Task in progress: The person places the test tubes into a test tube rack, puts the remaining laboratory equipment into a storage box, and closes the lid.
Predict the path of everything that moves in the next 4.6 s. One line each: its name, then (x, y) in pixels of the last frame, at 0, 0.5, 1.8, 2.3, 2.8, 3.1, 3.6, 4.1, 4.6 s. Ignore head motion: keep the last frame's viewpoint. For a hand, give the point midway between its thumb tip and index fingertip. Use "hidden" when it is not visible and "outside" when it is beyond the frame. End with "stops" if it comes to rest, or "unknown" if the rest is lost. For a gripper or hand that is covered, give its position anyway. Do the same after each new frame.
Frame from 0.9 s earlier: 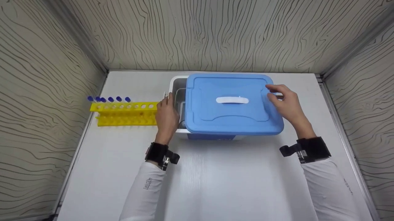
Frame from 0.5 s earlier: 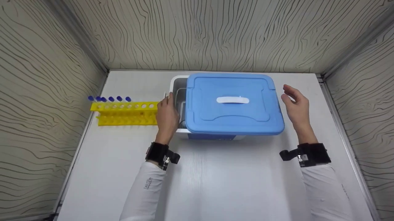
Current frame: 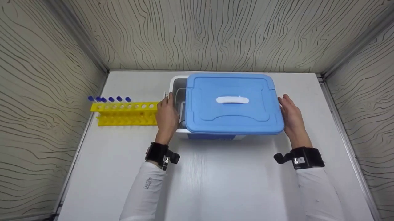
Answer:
blue storage box lid with white handle: (234, 104) (232, 104) (220, 102) (214, 102) stops
left hand: (178, 105) (177, 105) (167, 97) (157, 102) (159, 107) (159, 107) (161, 108) (165, 105) (172, 106)
right hand: (287, 101) (282, 102) (270, 100) (263, 102) (262, 104) (271, 108) (272, 108) (274, 109) (271, 104)

